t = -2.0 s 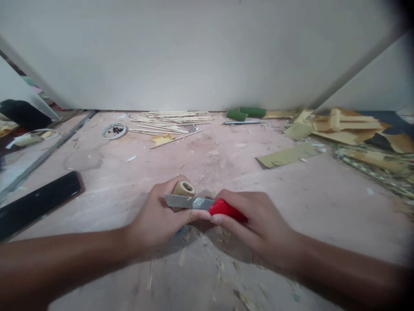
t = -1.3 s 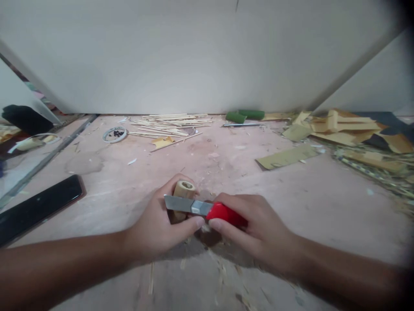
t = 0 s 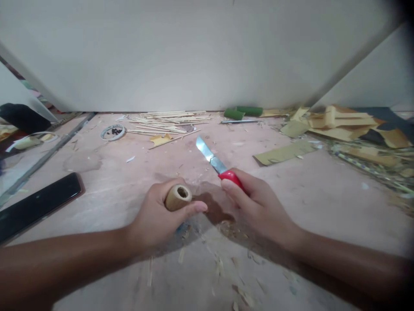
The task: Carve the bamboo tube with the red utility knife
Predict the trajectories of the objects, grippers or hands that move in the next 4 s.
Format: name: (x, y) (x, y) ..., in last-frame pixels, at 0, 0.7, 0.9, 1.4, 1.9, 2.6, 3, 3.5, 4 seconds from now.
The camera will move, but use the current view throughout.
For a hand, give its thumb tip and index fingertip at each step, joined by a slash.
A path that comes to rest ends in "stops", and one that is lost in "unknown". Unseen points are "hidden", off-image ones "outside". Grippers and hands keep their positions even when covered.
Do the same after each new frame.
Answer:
tan bamboo tube: (178, 198) (179, 195) (182, 188) (182, 189) (183, 191) (183, 191) (183, 194) (174, 195) (181, 190)
red utility knife: (223, 173) (213, 195) (209, 202) (209, 206) (209, 206) (212, 211) (214, 211) (228, 180) (215, 208)
left hand: (208, 201)/(183, 207) (198, 197)/(192, 183) (204, 212)/(196, 184) (210, 215)/(199, 185) (209, 216)/(200, 188) (213, 222)/(200, 190) (214, 223)/(191, 205) (204, 196)/(180, 207) (206, 214)/(193, 198)
right hand: (219, 181)/(228, 200) (209, 204)/(216, 211) (207, 210)/(218, 215) (207, 214)/(216, 217) (206, 216)/(214, 216) (210, 219)/(220, 229) (212, 219)/(223, 227) (226, 189)/(234, 207) (212, 215)/(219, 221)

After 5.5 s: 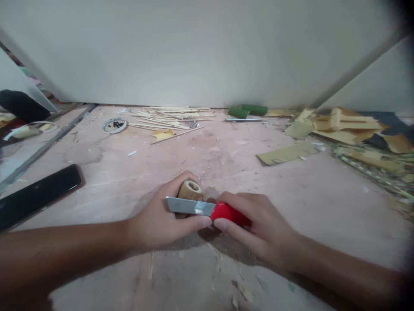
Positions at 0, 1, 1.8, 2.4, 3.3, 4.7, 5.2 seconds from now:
left hand: (215, 220)/(199, 199) (215, 222)/(201, 201) (215, 223)/(201, 201) (216, 223)/(201, 202) (215, 225)/(200, 200) (210, 221)/(200, 199) (211, 226)/(189, 207)
right hand: (212, 218)/(226, 224) (212, 221)/(223, 222) (212, 220)/(221, 221) (212, 220)/(219, 219) stops

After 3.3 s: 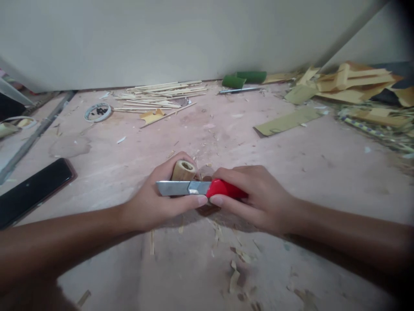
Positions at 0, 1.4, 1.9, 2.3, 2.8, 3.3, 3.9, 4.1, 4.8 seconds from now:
tan bamboo tube: (183, 174) (179, 175) (177, 177) (172, 179) (189, 182) (185, 181) (177, 169) (179, 170) (181, 173)
red utility knife: (210, 188) (209, 189) (210, 190) (222, 157) (221, 192) (214, 207) (207, 212) (210, 210) (213, 191)
left hand: (211, 200)/(195, 179) (206, 198)/(194, 177) (208, 202)/(184, 187) (204, 183)/(175, 192) (209, 199)/(207, 179) (207, 189)/(204, 174) (191, 179)/(191, 156) (191, 184)/(191, 157) (206, 195)/(197, 162)
right hand: (210, 198)/(215, 193) (209, 197)/(219, 196) (210, 197)/(216, 194) (220, 165)/(230, 178) (227, 196)/(211, 185) (229, 205)/(205, 197) (224, 208)/(202, 202) (226, 206)/(205, 203) (220, 199)/(216, 197)

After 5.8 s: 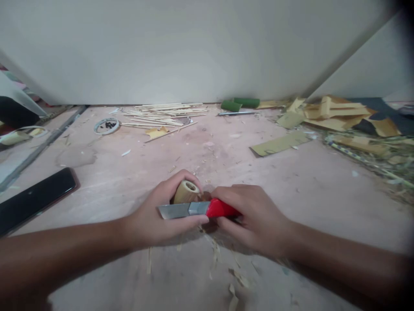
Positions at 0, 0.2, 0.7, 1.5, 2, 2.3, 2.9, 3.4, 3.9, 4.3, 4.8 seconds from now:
tan bamboo tube: (186, 194) (186, 194) (188, 196) (189, 197) (191, 197) (191, 198) (191, 198) (193, 202) (193, 202) (187, 199) (187, 199)
left hand: (210, 220)/(200, 195) (211, 222)/(200, 197) (210, 223)/(203, 201) (211, 225)/(202, 201) (211, 225)/(203, 201) (210, 226)/(204, 202) (214, 226)/(204, 202) (213, 235)/(207, 205) (213, 233)/(207, 203) (212, 228)/(197, 206) (212, 229)/(198, 206)

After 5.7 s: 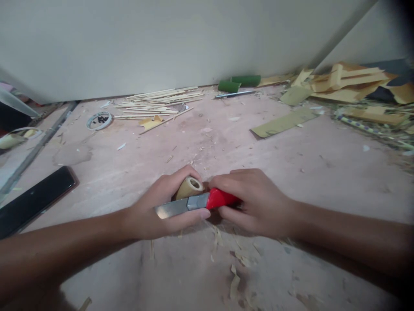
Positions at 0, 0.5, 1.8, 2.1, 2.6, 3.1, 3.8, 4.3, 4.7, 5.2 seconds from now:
tan bamboo tube: (188, 188) (189, 188) (189, 190) (189, 190) (185, 192) (176, 185) (177, 180) (176, 180) (170, 176) (175, 173)
red utility knife: (209, 200) (208, 200) (209, 201) (208, 201) (204, 206) (207, 197) (208, 195) (209, 193) (216, 172) (206, 188)
left hand: (212, 217)/(201, 192) (207, 217)/(200, 193) (212, 216)/(200, 192) (212, 215)/(200, 191) (206, 220)/(203, 194) (206, 206)/(191, 187) (205, 209)/(191, 181) (212, 205)/(184, 190) (199, 181)/(183, 183) (208, 198)/(187, 175)
right hand: (218, 203)/(212, 199) (218, 204)/(214, 201) (218, 203)/(216, 202) (218, 204)/(216, 202) (215, 207)/(220, 207) (216, 204)/(215, 202) (213, 204)/(212, 201) (212, 202)/(201, 191) (210, 182)/(211, 184) (207, 197)/(210, 197)

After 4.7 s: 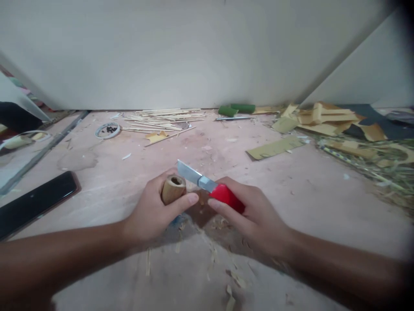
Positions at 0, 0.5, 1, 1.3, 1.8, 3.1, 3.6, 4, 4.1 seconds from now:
red utility knife: (214, 188) (205, 203) (207, 201) (208, 202) (220, 174) (213, 195) (207, 202) (208, 199) (214, 184)
left hand: (199, 196)/(184, 196) (207, 213)/(188, 189) (201, 208)/(183, 198) (202, 213)/(181, 196) (200, 193)/(174, 201) (205, 203)/(186, 192) (210, 210)/(186, 195) (208, 203)/(183, 199) (204, 197)/(181, 201)
right hand: (209, 197)/(210, 199) (206, 212)/(207, 212) (207, 210)/(204, 207) (205, 210)/(205, 210) (217, 183)/(220, 190) (209, 203)/(213, 207) (206, 210)/(203, 211) (208, 205)/(201, 199) (211, 193)/(212, 200)

